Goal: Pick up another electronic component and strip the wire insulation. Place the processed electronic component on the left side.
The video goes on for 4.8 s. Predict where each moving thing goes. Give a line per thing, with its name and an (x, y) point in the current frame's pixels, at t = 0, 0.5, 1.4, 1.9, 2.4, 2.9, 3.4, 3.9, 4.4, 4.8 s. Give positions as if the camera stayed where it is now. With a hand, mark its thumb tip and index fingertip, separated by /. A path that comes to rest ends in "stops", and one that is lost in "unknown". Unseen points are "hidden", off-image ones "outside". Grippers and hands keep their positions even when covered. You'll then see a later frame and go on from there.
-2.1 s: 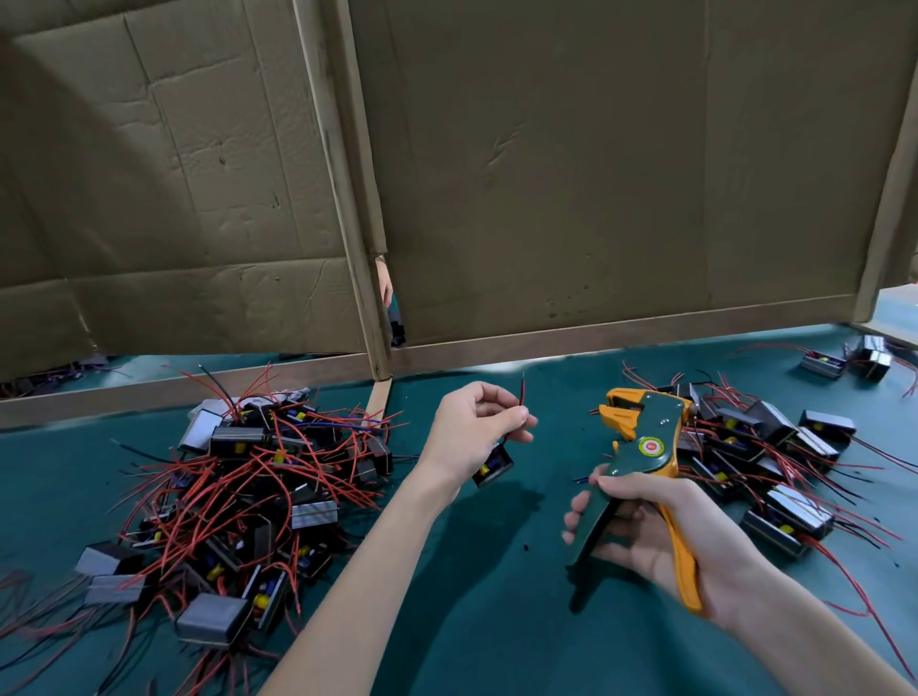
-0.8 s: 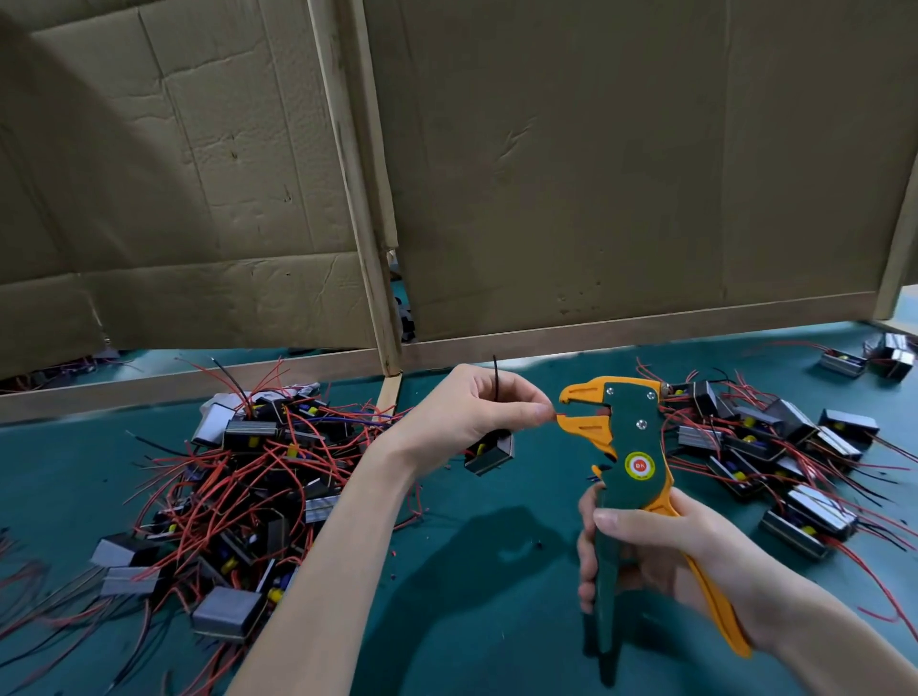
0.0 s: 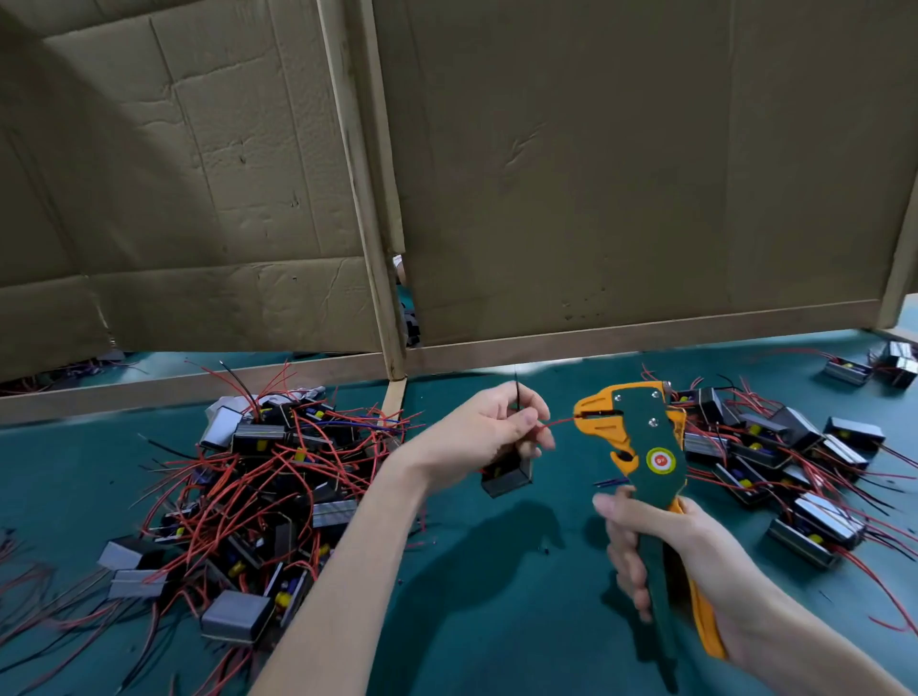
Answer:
green and orange wire stripper: (658, 466) (663, 458) (658, 479) (647, 469) (739, 447) (795, 454) (806, 455) (798, 457) (741, 449) (685, 456)
black component with red and black wires: (506, 472) (493, 450) (485, 456) (449, 436) (356, 423) (273, 412) stops
black component with blue, red and black wires: hidden hidden hidden hidden hidden hidden (562, 470) (537, 478) (514, 486) (509, 475)
left hand: (533, 412)/(544, 423) (547, 406)/(556, 395) (562, 419)/(564, 420) (513, 387)/(519, 395) (327, 360)/(286, 295) (618, 472)/(605, 471) (485, 441)/(475, 454) (616, 486)/(599, 478) (532, 425)/(535, 433) (536, 423)/(532, 416)
right hand: (581, 527)/(623, 557) (609, 517)/(595, 509) (583, 551)/(606, 547) (599, 533)/(583, 524) (668, 457)/(657, 458) (718, 453)/(711, 448) (726, 451)/(720, 447) (718, 452)/(710, 447) (670, 458)/(660, 459) (636, 490)/(614, 484)

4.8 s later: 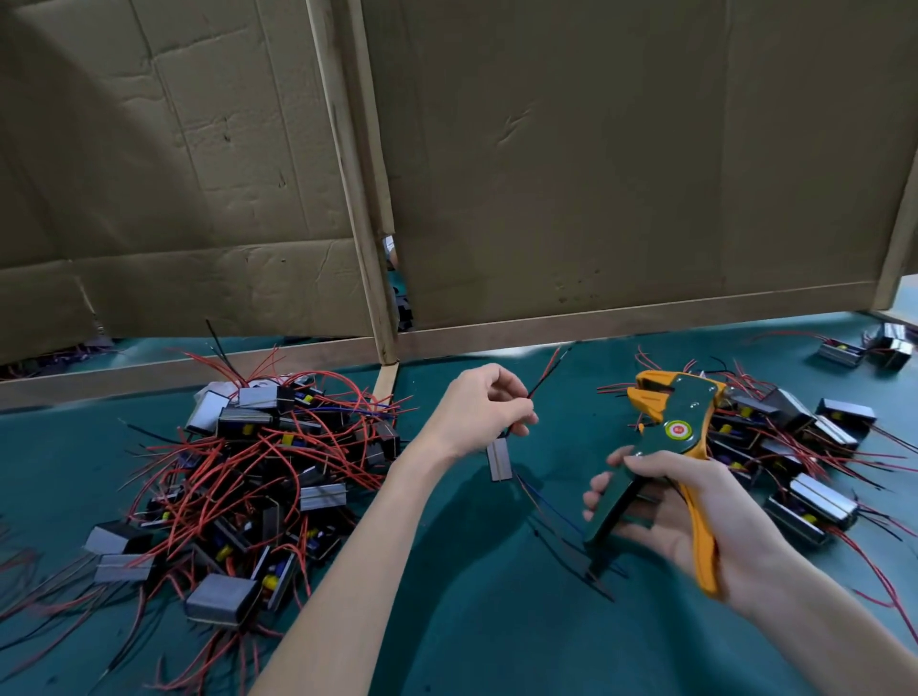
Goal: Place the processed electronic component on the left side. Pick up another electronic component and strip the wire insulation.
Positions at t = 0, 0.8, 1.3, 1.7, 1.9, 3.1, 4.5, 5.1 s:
green and orange wire stripper: (676, 436) (653, 439) (650, 444) (655, 448) (662, 440) (645, 451) (775, 419) (815, 421)
black component with blue, red and black wires: (499, 458) (489, 441) (481, 444) (469, 445) (471, 443) (464, 444) (272, 365) (272, 365)
left hand: (526, 405)/(522, 398) (567, 368)/(572, 371) (571, 383)/(575, 385) (552, 386)/(563, 393) (501, 351)/(540, 358) (561, 386)/(564, 390) (643, 486)/(659, 473) (552, 418)/(576, 414)
right hand: (626, 471)/(604, 465) (606, 498)/(579, 487) (599, 506)/(581, 498) (568, 508)/(620, 541) (597, 486)/(583, 481) (581, 519)/(579, 510) (701, 422)/(689, 418) (735, 414)/(730, 411)

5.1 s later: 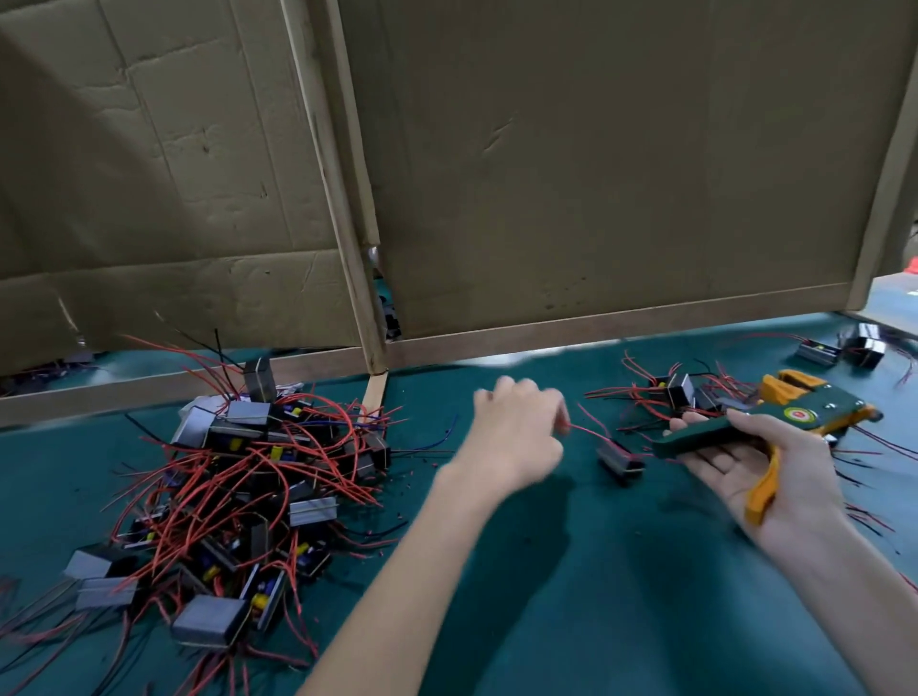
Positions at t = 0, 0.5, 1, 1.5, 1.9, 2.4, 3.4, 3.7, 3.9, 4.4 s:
green and orange wire stripper: (795, 420) (749, 423) (735, 422) (642, 433) (636, 441) (637, 446) (638, 454) (642, 457) (646, 458) (664, 432)
black component with red and black wires: (620, 461) (528, 487) (528, 493) (511, 428) (509, 429) (504, 432) (490, 433) (491, 435) (498, 437) (476, 429)
left hand: (541, 424)/(564, 420) (448, 428)/(465, 422) (528, 445)/(515, 464) (533, 381)/(519, 376) (541, 384)/(526, 374) (546, 389)/(551, 386) (544, 392)/(551, 394) (546, 391)/(551, 392) (537, 377)/(549, 391) (529, 383)/(534, 384)
right hand: (718, 415)/(713, 413) (680, 429)/(668, 424) (669, 430)/(661, 430) (592, 514)/(585, 490) (592, 507)/(572, 489) (589, 508)/(571, 497) (581, 531)/(581, 517) (571, 527)/(589, 526) (563, 523)/(600, 541) (598, 489)/(590, 470)

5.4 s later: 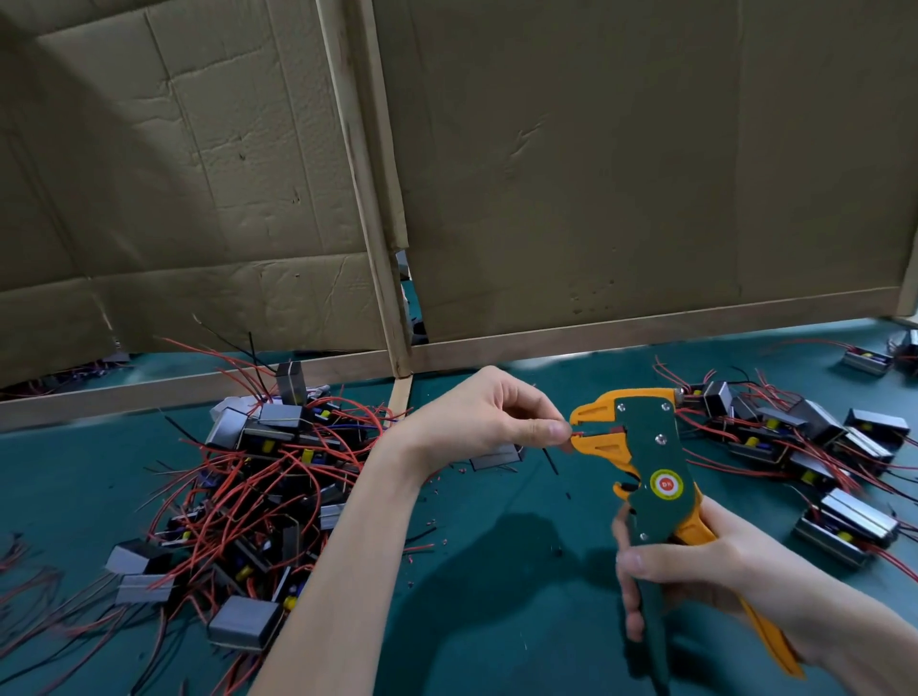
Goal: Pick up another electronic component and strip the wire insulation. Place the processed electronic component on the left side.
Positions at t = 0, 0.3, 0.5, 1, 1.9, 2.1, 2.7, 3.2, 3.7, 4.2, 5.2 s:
green and orange wire stripper: (666, 489) (665, 492) (658, 479) (704, 453) (795, 430) (790, 430) (787, 428) (748, 424) (771, 414) (719, 434) (741, 424)
black component with red and black wires: (495, 455) (491, 461) (501, 476) (414, 453) (250, 410) stops
black component with red and black wires: hidden hidden hidden (723, 397) (723, 397) (723, 397) (714, 399) (692, 405) (693, 407) (616, 498) (561, 469)
left hand: (571, 431)/(580, 441) (564, 442)/(578, 451) (557, 447)/(574, 445) (273, 339)/(235, 311) (601, 470)/(607, 451) (599, 471)/(608, 452) (601, 474)/(612, 451) (594, 459)/(612, 443) (602, 472)/(619, 446) (591, 459)/(597, 450) (607, 501)/(605, 497)
right hand: (617, 584)/(621, 562) (604, 580)/(633, 576) (595, 564)/(615, 568) (648, 498)/(631, 489) (733, 431)/(716, 420) (727, 434)/(730, 426) (723, 438)/(727, 429) (706, 451)/(667, 432) (715, 447)/(695, 415) (694, 469)/(641, 438) (702, 458)/(657, 426)

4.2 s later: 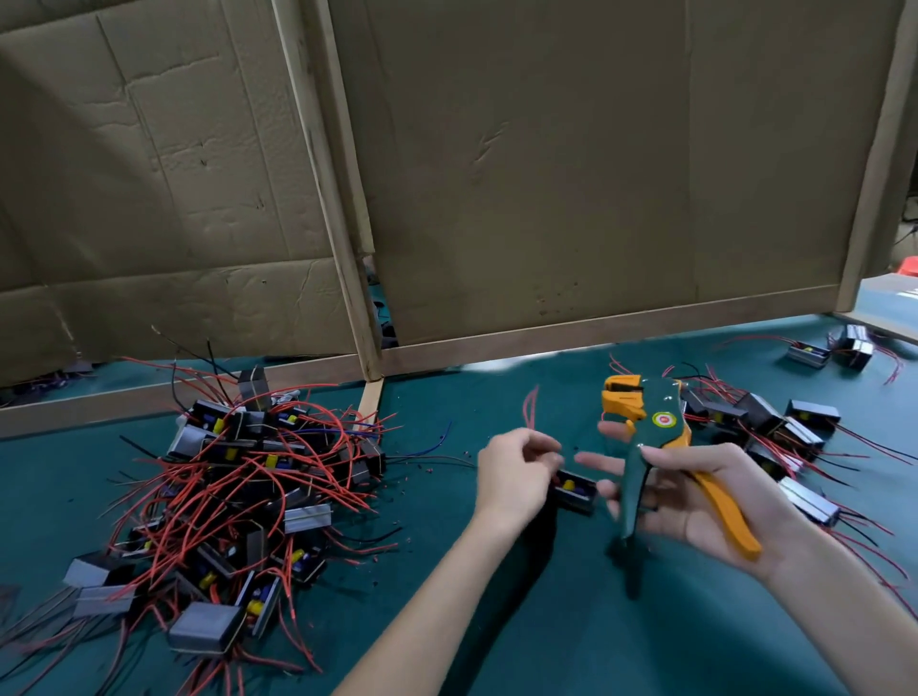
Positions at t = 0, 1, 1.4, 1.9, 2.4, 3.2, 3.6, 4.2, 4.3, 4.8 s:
green and orange wire stripper: (663, 426) (681, 416) (654, 429) (628, 457) (620, 453) (621, 454) (622, 460) (610, 466) (626, 453) (735, 423)
black component with red and black wires: (572, 491) (517, 465) (491, 452) (478, 455) (479, 477) (481, 453) (472, 461) (479, 467) (465, 445) hidden
left hand: (550, 454)/(556, 446) (565, 494)/(563, 490) (530, 384)/(529, 399) (546, 391)/(546, 403) (528, 400)/(532, 409) (540, 386)/(539, 390) (540, 400)/(540, 405) (528, 405)/(537, 414) (500, 373)/(510, 379) (241, 346)/(161, 339)
right hand: (640, 460)/(594, 433) (646, 449)/(608, 421) (602, 507)/(592, 477) (578, 532)/(571, 514) (553, 524)/(573, 536) (571, 523)/(559, 510) (565, 533)/(566, 526) (545, 530)/(552, 532) (556, 529)/(553, 498) (665, 427)/(652, 408)

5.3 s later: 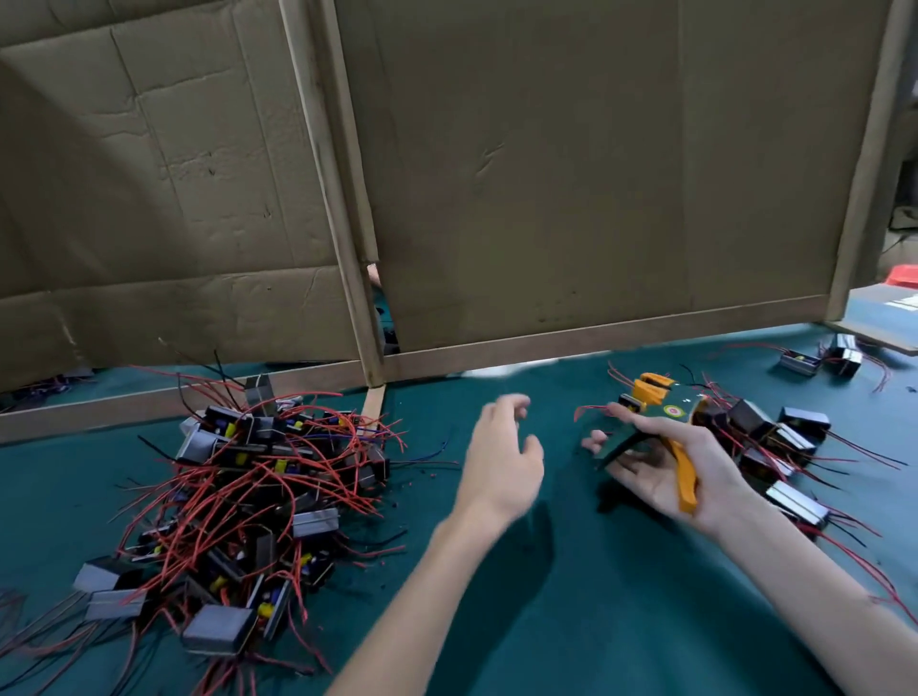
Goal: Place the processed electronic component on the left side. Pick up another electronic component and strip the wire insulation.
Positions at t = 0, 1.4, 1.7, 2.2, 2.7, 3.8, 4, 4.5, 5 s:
green and orange wire stripper: (670, 416) (724, 401) (705, 400) (658, 394) (588, 417) (578, 426) (574, 430) (569, 426) (564, 427)
black component with red and black wires: (633, 405) (594, 415) (498, 458) (511, 479) (483, 434) (469, 433) (459, 433) (461, 451) hidden
left hand: (528, 434)/(527, 399) (557, 404)/(575, 402) (472, 441)/(465, 428) (522, 466)/(523, 462) (513, 391)/(519, 393) (507, 380)/(508, 387) (500, 383)/(501, 391) (464, 391)/(468, 400) (482, 383)/(488, 385)
right hand: (628, 426)/(598, 412) (671, 399)/(656, 394) (652, 400)/(638, 395) (611, 414)/(596, 412) (552, 476)/(546, 465) (538, 492)/(535, 481) (526, 493)/(536, 492) (523, 472)/(505, 462) (532, 475)/(488, 449)

